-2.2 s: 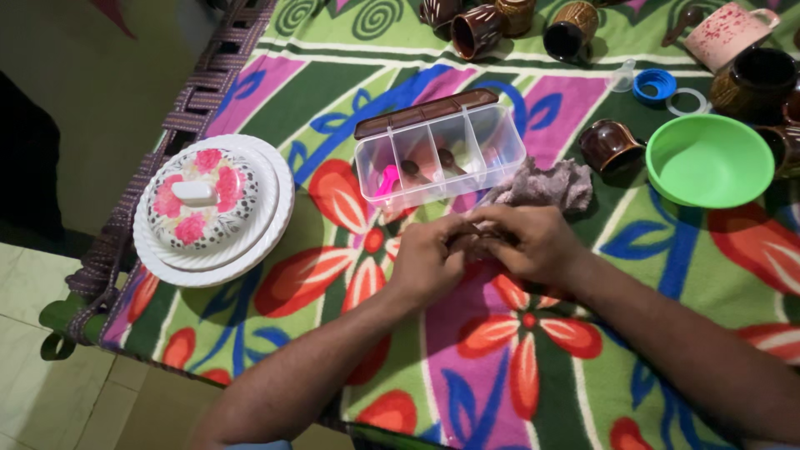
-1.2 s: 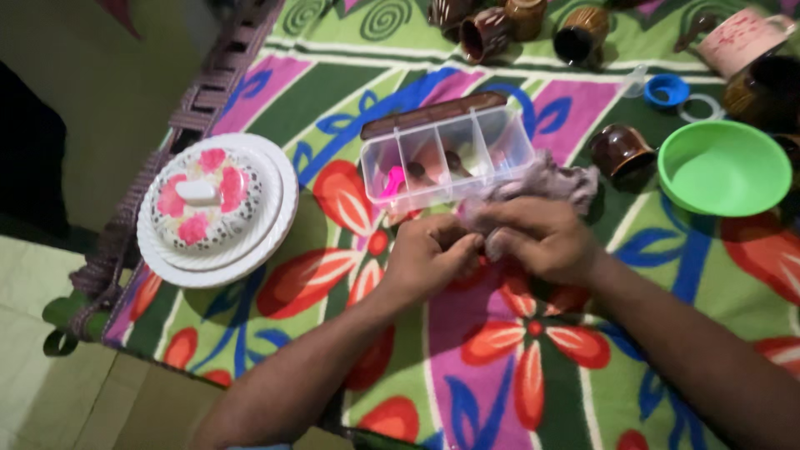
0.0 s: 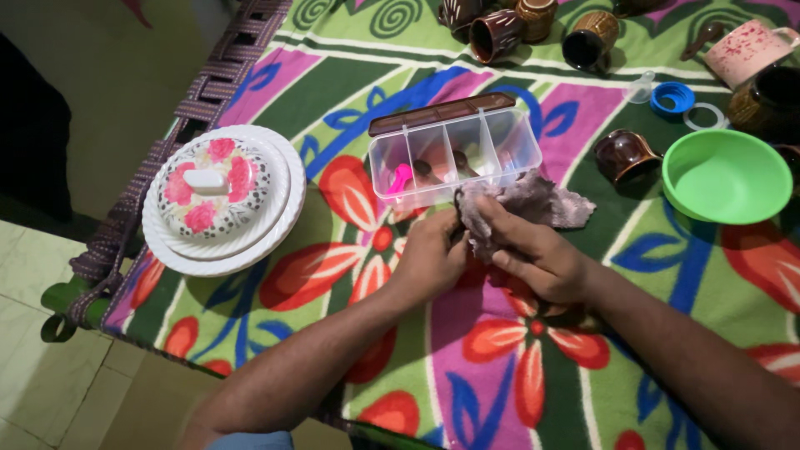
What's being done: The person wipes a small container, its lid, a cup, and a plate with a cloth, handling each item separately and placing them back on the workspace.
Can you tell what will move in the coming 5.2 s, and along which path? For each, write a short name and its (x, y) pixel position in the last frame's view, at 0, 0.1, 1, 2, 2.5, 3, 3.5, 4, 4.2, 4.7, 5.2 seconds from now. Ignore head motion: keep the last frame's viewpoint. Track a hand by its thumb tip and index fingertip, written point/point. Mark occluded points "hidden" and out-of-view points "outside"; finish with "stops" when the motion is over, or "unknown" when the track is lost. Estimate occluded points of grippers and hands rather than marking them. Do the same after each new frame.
mauve wiping cloth: (522, 206) (522, 201) (543, 207) (556, 204) (564, 195) (646, 156) (704, 122) (636, 144) (546, 188) (534, 189) (544, 187)
small brown spoon: (460, 206) (462, 210) (485, 247) (512, 144) (499, 148) stops
small brown spoon: (705, 35) (705, 35) (705, 35) (705, 35) (705, 35) (705, 35) (644, 70) (555, 119) (488, 186) hidden hidden
left hand: (470, 232)/(476, 220) (473, 247)/(484, 232) (464, 255)/(469, 250) (499, 120)/(503, 118) (530, 105)/(534, 108) (682, 65)/(689, 57) (692, 59)/(689, 51) (536, 160)/(551, 128) (479, 232)/(487, 202) (474, 248)/(488, 234) (472, 248)/(490, 229)
right hand: (494, 258)/(478, 201) (498, 273)/(465, 236) (500, 253)/(505, 241) (584, 177)/(580, 164) (599, 168)/(593, 153) (647, 167)/(669, 120) (692, 163)/(708, 114) (595, 165)/(605, 146) (567, 186)/(576, 153) (508, 229)/(509, 216) (510, 232)/(493, 216)

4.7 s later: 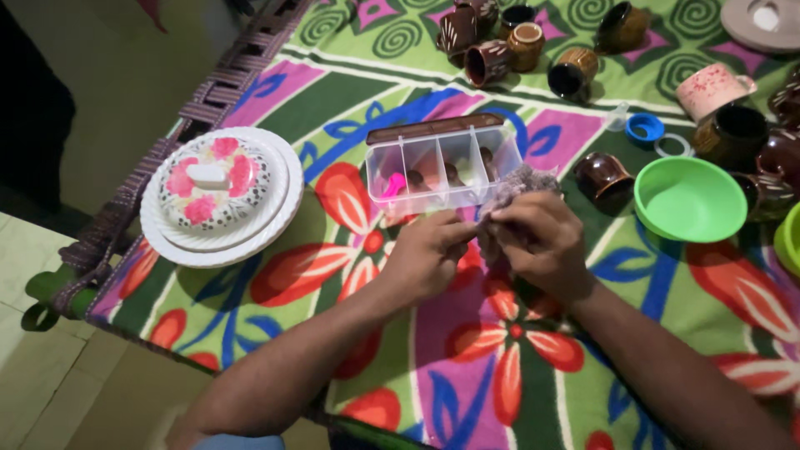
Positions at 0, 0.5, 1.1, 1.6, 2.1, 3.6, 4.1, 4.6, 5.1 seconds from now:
mauve wiping cloth: (520, 191) (529, 194) (529, 199) (517, 202) (523, 205) (498, 230) (500, 216) (486, 235) (495, 230)
small brown spoon: hidden hidden hidden hidden (483, 239) hidden hidden hidden (473, 217)
left hand: (462, 247)/(476, 234) (460, 248)/(478, 230) (470, 234)/(471, 226) (479, 230)/(475, 227) (467, 225)/(467, 224) (469, 238)/(468, 230) (466, 236)/(468, 196) (458, 228)/(462, 218) (448, 216)/(453, 212)
right hand: (495, 228)/(496, 215) (496, 235)/(481, 218) (494, 241)/(482, 223) (493, 235)/(479, 198) (561, 191)/(551, 158) (488, 247)/(470, 229) (491, 242)/(473, 203) (496, 239)/(482, 221) (512, 205)/(525, 202)

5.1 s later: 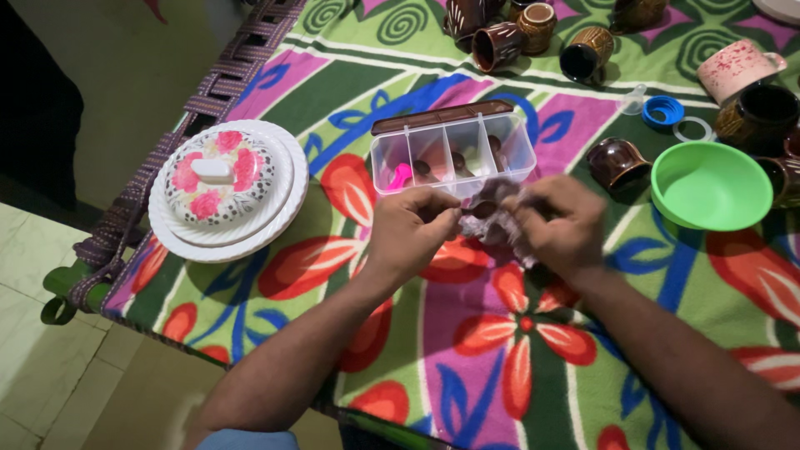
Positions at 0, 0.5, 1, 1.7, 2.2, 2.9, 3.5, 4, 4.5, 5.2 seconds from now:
mauve wiping cloth: (502, 222) (493, 241) (501, 237) (499, 231) (551, 201) (547, 202) (542, 211) (539, 218) (550, 198) (680, 263)
small brown spoon: (479, 210) hidden hidden hidden (441, 175) (425, 152) (431, 152) hidden hidden (463, 173)
left hand: (453, 210)/(458, 205) (474, 235)/(481, 230) (473, 233)/(476, 223) (471, 230)/(477, 219) (410, 184)/(413, 178) (419, 178)/(416, 155) (428, 137)/(420, 151) (442, 162)/(439, 162) (554, 191)/(553, 167) (681, 121)/(687, 118)
right hand: (520, 195)/(533, 192) (503, 224)/(493, 209) (504, 238)/(487, 225) (509, 223)/(499, 211) (595, 174)/(576, 167) (575, 175)/(561, 176) (568, 183)/(556, 180) (566, 189)/(556, 181) (586, 179)/(588, 157) (751, 238)/(722, 229)

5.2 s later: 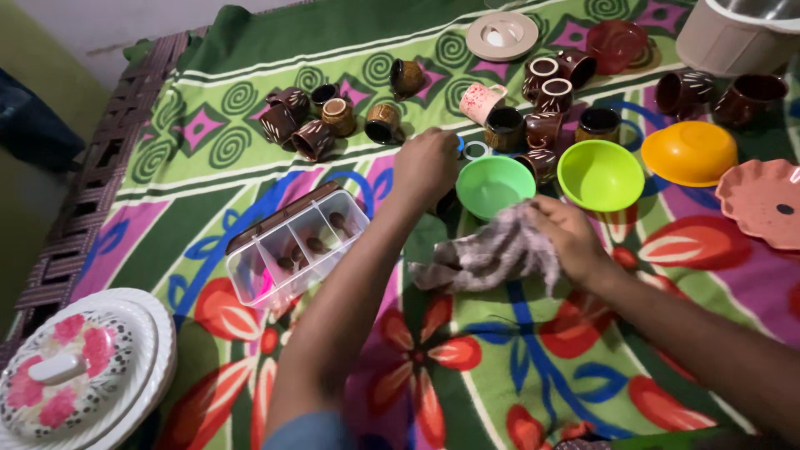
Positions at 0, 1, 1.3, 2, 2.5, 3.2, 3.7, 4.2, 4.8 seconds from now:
mauve wiping cloth: (498, 252) (547, 217) (546, 231) (524, 269) (515, 264) (584, 224) (526, 242) (532, 253) (532, 236)
blue bottle collar ring: (459, 145) (510, 228) (525, 242) (507, 244) (481, 203) (507, 235) (515, 241) (514, 248) (502, 230)
left hand: (450, 154)/(454, 151) (526, 253)/(523, 247) (529, 266)/(529, 256) (522, 263)/(527, 261) (489, 219)/(487, 220) (519, 256)/(522, 210) (527, 267)/(517, 202) (524, 268)/(512, 226) (501, 240)/(511, 217)
right hand: (525, 217)/(510, 217) (550, 259)/(537, 231) (547, 259)/(536, 219) (542, 267)/(524, 245) (532, 254)/(521, 225) (633, 187)/(622, 180) (531, 264)/(524, 238) (526, 270)/(532, 253) (514, 268)/(512, 237)

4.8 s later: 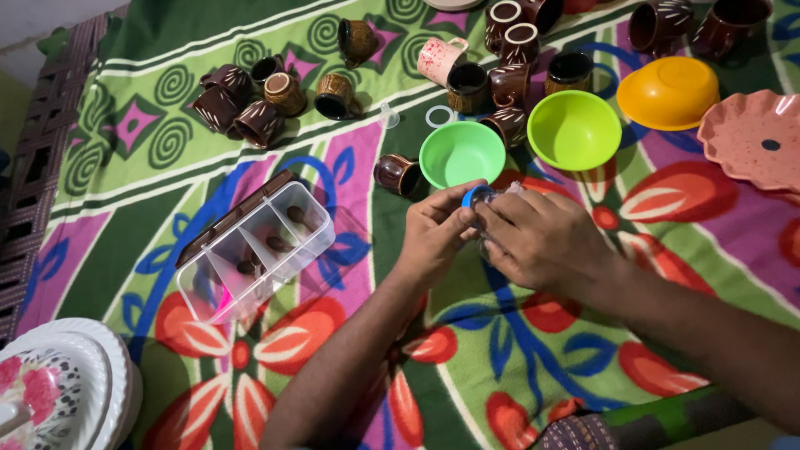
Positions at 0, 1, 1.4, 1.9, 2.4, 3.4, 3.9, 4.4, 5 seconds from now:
mauve wiping cloth: (502, 206) (524, 209) (476, 200) (501, 245) (495, 203) (433, 204) (456, 181) (580, 143) (529, 142)
blue bottle collar ring: (475, 198) (472, 205) (461, 193) (473, 212) (399, 186) (242, 276) (258, 270) (252, 277) (252, 277)
left hand: (471, 213)/(479, 186) (454, 202)/(475, 184) (468, 206)/(463, 180) (479, 236)/(471, 189) (403, 215)/(375, 180) (217, 262)/(202, 263) (231, 270)/(230, 271) (345, 223)/(328, 220) (387, 111)/(389, 109)
right hand: (488, 244)/(480, 211) (544, 180)/(551, 161) (488, 243)/(473, 213) (502, 245)/(491, 226) (520, 215)/(509, 195) (423, 124)/(412, 132) (452, 92)/(460, 107) (556, 46)/(564, 57) (514, 68)/(534, 73)

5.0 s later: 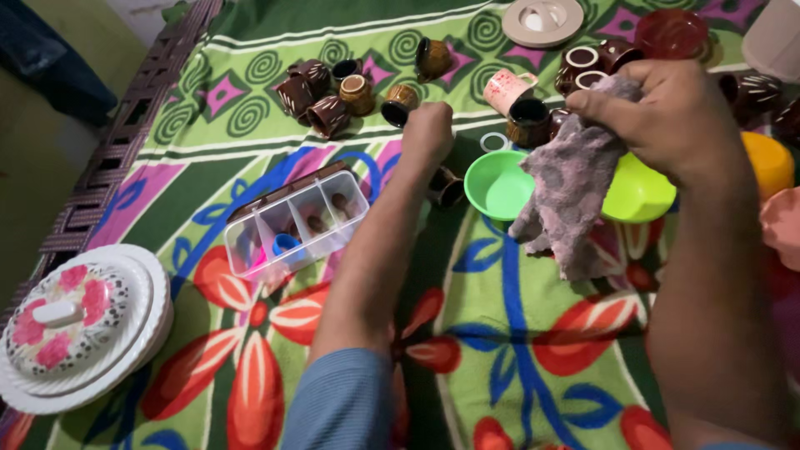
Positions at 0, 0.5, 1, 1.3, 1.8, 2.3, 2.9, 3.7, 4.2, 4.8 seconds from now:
mauve wiping cloth: (575, 175) (522, 197) (478, 209) (474, 215) (462, 219) (479, 227) (488, 217) (485, 212) (451, 152) (442, 150)
clear bottle nipple: (454, 132) (472, 136) (453, 146) (446, 155) (456, 166) (450, 157) hidden hidden (439, 143) (444, 142)
left hand: (444, 121)/(447, 120) (453, 147)/(457, 132) (444, 162)/(437, 130) (440, 167)/(437, 138) (446, 181)/(449, 151) (441, 167)/(446, 140) (455, 163)/(471, 146) (442, 165)/(442, 162) (424, 146)/(427, 147) (440, 155)/(445, 157)
right hand: (576, 101)/(595, 110) (493, 116)/(494, 119) (454, 173)/(448, 153) (460, 192)/(439, 164) (477, 201)/(449, 189) (458, 201)/(452, 174) (480, 182)/(465, 180) (490, 167)/(471, 154) (453, 154)/(446, 130) (450, 168)/(443, 130)

